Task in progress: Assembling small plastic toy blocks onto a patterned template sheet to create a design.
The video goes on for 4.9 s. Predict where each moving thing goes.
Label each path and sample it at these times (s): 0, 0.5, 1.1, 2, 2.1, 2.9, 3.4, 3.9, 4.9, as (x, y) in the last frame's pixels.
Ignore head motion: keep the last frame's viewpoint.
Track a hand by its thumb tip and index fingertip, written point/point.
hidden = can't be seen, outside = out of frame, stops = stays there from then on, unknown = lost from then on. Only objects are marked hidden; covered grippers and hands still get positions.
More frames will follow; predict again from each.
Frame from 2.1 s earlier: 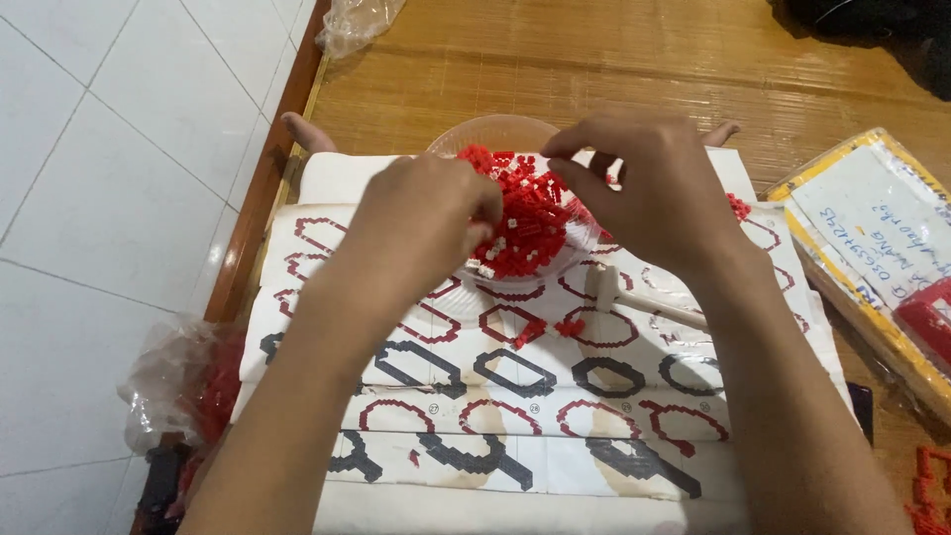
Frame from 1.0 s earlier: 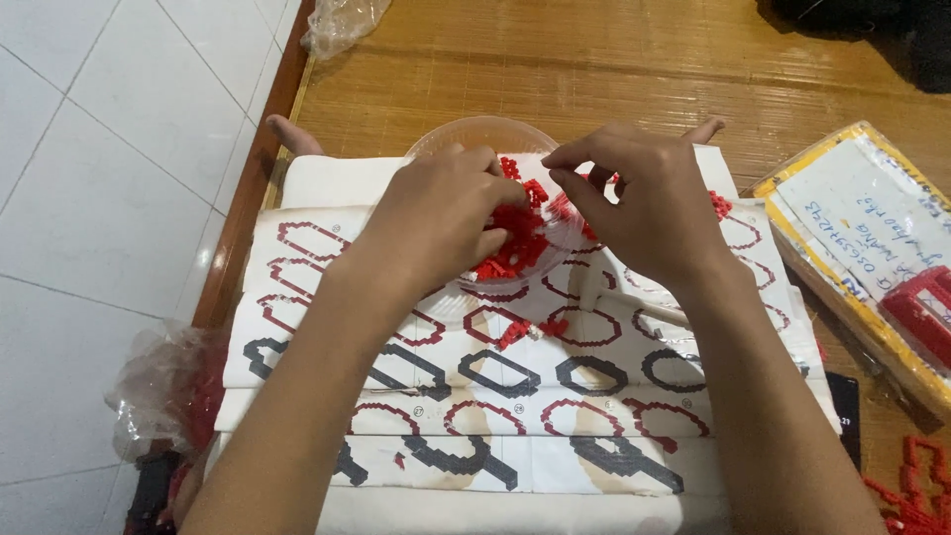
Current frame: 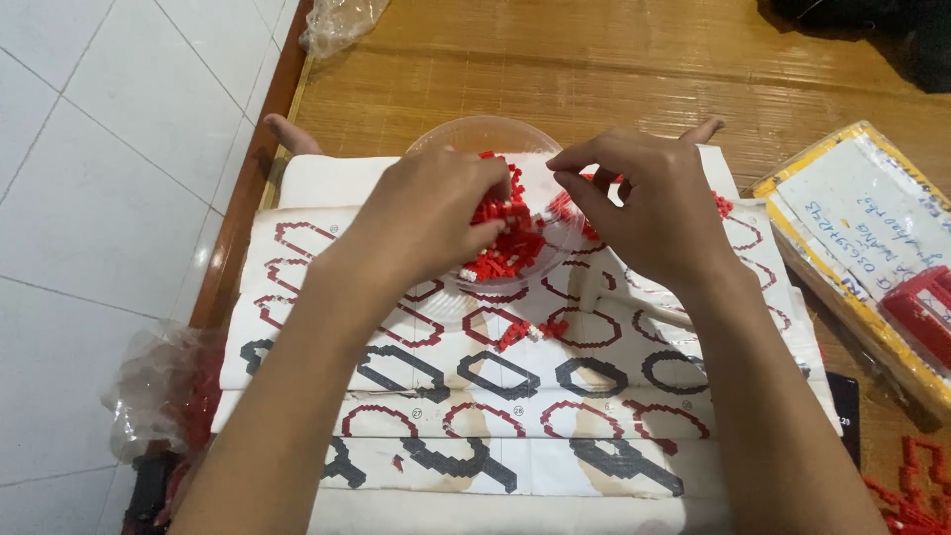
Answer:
short red and white block assembly: (532, 331) (532, 331) (532, 331) (532, 331) (532, 331) (532, 331) (532, 331) (532, 331) (562, 334)
left hand: (502, 230)/(494, 209) (456, 180)/(466, 132) (467, 203)/(476, 217) (490, 198)/(482, 200) (486, 189)/(477, 194) (495, 232)/(476, 228) (513, 192)/(508, 193) (508, 208)/(530, 185) (561, 357)/(571, 324)
right hand: (564, 177)/(555, 180) (565, 176)/(557, 179) (571, 175)/(562, 181) (570, 177)/(562, 180) (571, 176)/(560, 181) (572, 177)/(562, 172) (568, 176)/(557, 177) (534, 199)/(525, 186) (612, 346)/(613, 335)

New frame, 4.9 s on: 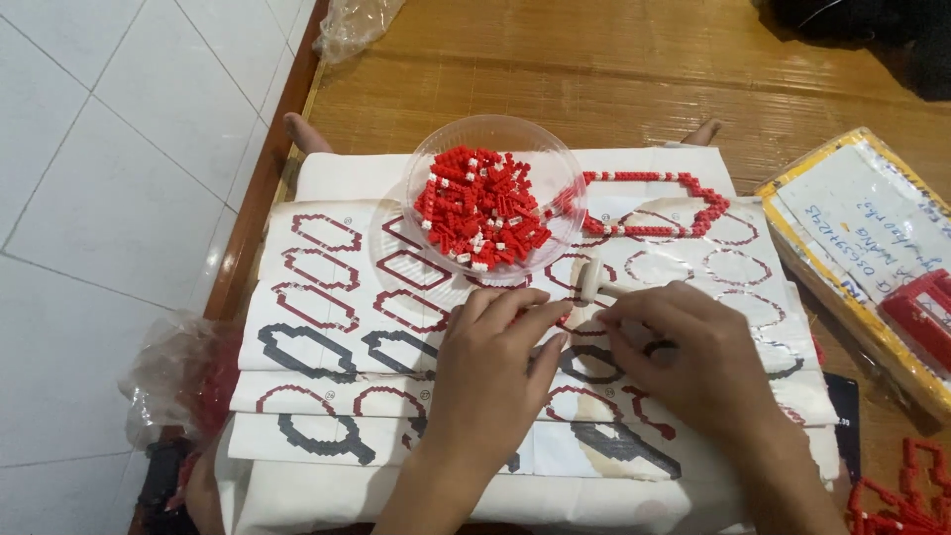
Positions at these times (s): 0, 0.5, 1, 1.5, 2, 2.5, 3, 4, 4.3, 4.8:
small white plastic hammer: (600, 285) (600, 285) (600, 285) (600, 285) (600, 285) (600, 285) (600, 285) (586, 291) (584, 299) (599, 274)
short red and white block assembly: (562, 318) (565, 323) (567, 321) (557, 319) (557, 318) (559, 319) (559, 319) (560, 317) (561, 316) (526, 326)
left hand: (561, 335)/(570, 305) (560, 334)/(564, 322) (555, 335)/(566, 316) (553, 330)/(556, 316) (552, 330)/(556, 319) (552, 330)/(555, 316) (551, 331)/(555, 317) (555, 329)/(551, 309) (556, 329)/(551, 307) (506, 239)/(504, 226)
right hand: (609, 328)/(610, 317) (590, 337)/(584, 325) (591, 325)/(578, 311) (579, 322)/(572, 311) (575, 322)/(574, 309) (578, 319)/(568, 311) (577, 323)/(566, 308) (611, 295)/(598, 284) (616, 301)/(598, 304) (625, 281)/(611, 265)

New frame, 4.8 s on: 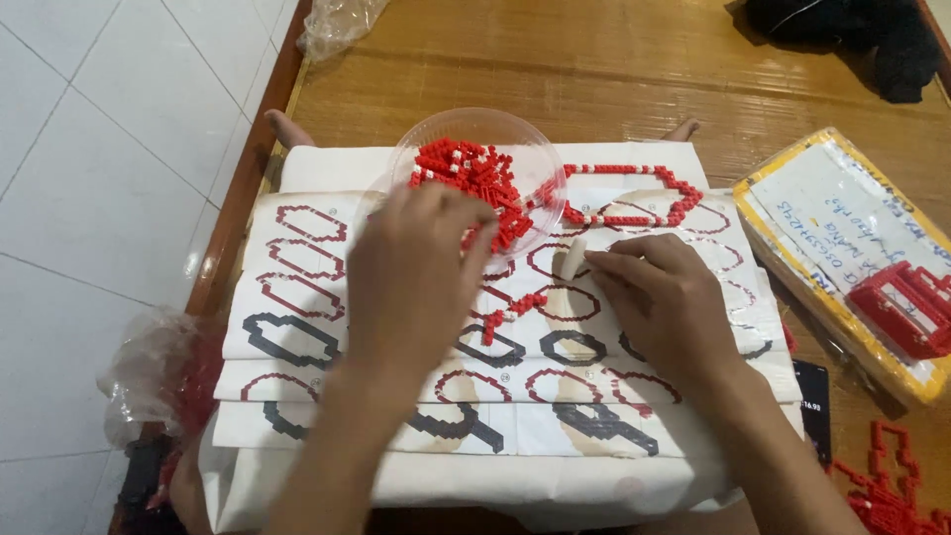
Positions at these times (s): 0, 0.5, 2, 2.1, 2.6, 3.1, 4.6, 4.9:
small white plastic hammer: (580, 262) (582, 265) (593, 252) (593, 252) (593, 252) (593, 252) (589, 297) (577, 298)
short red and white block assembly: (510, 314) (510, 314) (542, 299) (545, 301) (544, 303) stops
left hand: (490, 228)/(488, 216) (472, 230)/(473, 229) (538, 308)/(540, 288) (540, 307)/(543, 287) (541, 309)/(542, 291) (541, 308)/(542, 290) (540, 318)/(549, 293) (538, 319)/(546, 292)
right hand: (605, 270)/(592, 254) (604, 273)/(590, 260) (584, 288)/(573, 276) (584, 287)/(574, 274) (567, 310)/(557, 294) (565, 309)/(559, 297) (619, 312)/(595, 303) (610, 310)/(584, 303)

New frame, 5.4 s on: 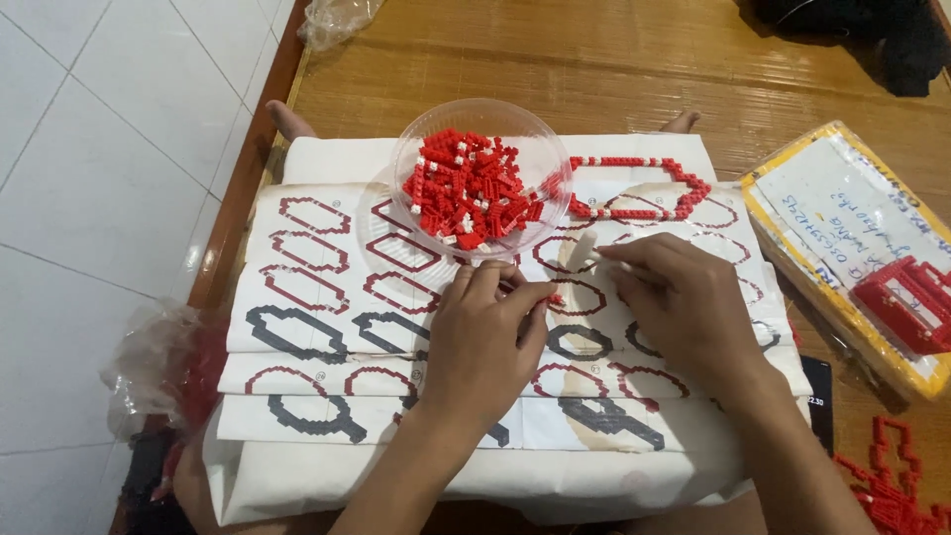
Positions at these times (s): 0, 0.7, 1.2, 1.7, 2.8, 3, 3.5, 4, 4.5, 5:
short red and white block assembly: (554, 300) (541, 296) (542, 292) (538, 293) stops
left hand: (543, 308)/(549, 284) (536, 305)/(536, 282) (538, 302)/(539, 279) (531, 302)/(535, 280) stops
right hand: (620, 269)/(604, 249) (605, 266)/(601, 248) (607, 266)/(599, 250) (602, 271)/(599, 255) (602, 273)/(600, 256) (602, 271)/(599, 256) (604, 270)/(600, 256) (602, 272)/(601, 257) (603, 272)/(599, 256) (617, 271)/(614, 248)

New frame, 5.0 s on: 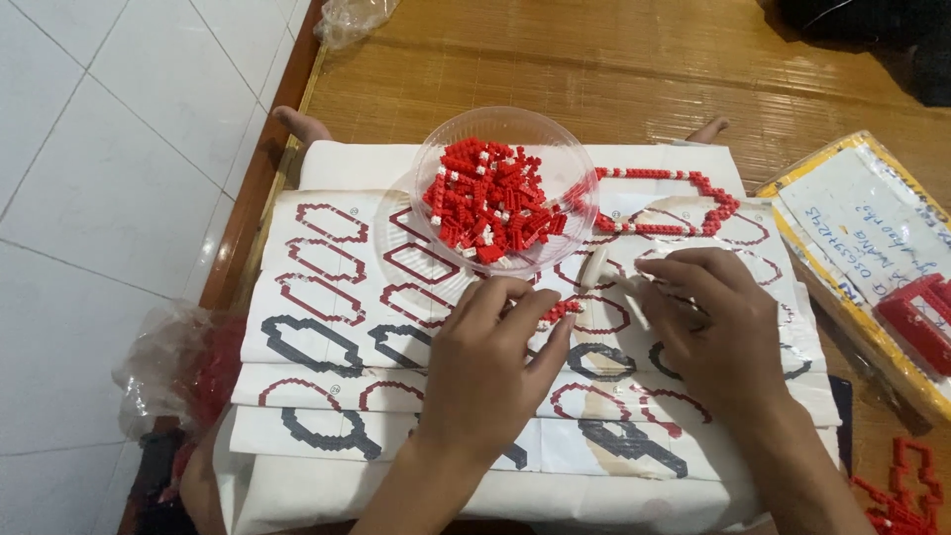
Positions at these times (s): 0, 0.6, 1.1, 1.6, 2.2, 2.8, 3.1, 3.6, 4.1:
left hand: (568, 317)/(556, 299) (495, 229)/(497, 254) (640, 328)/(648, 309) (603, 325)/(599, 299) (566, 317)/(577, 309) (526, 224)/(522, 217) (513, 176)/(509, 157) (451, 186)/(483, 197) (486, 216)/(489, 217)
right hand: (643, 291)/(641, 267) (643, 292)/(641, 280) (623, 330)/(642, 306) (615, 323)/(613, 309) (614, 319)/(606, 305) (615, 325)/(603, 315) (618, 326)/(609, 318) stops

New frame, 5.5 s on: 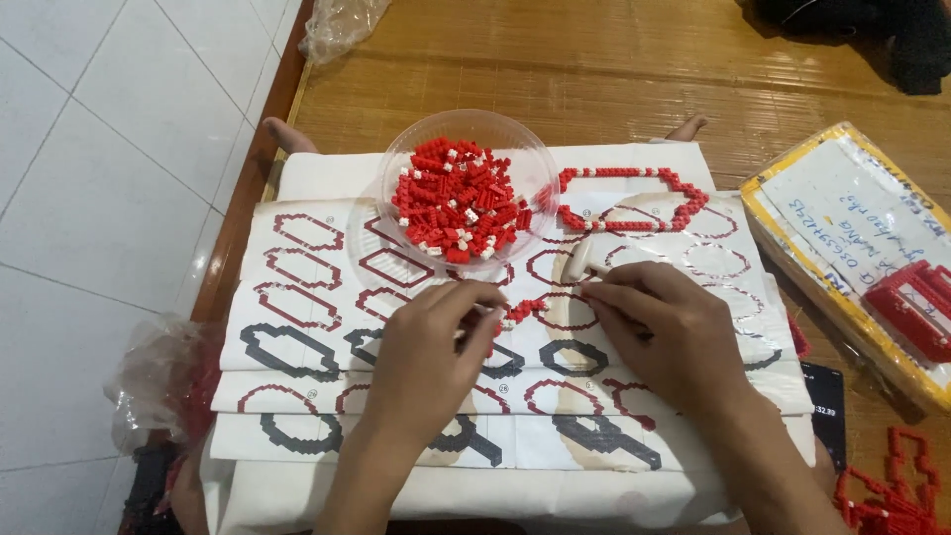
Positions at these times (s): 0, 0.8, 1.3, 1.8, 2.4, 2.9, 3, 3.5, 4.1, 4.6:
short red and white block assembly: (519, 312) (541, 309) (554, 308) (559, 310) (559, 308) (559, 309) (559, 309) hidden hidden (562, 314)
left hand: (499, 318)/(505, 307) (534, 319)/(545, 308) (546, 316)/(552, 306) stops
right hand: (592, 300)/(582, 290) (583, 322)/(575, 314) (572, 314)/(567, 303) (580, 315)/(572, 298) (579, 315)/(572, 298) (577, 315)/(571, 298) (576, 316)/(569, 299) (578, 313)/(569, 300) (578, 311)/(572, 308) (619, 266)/(606, 245)

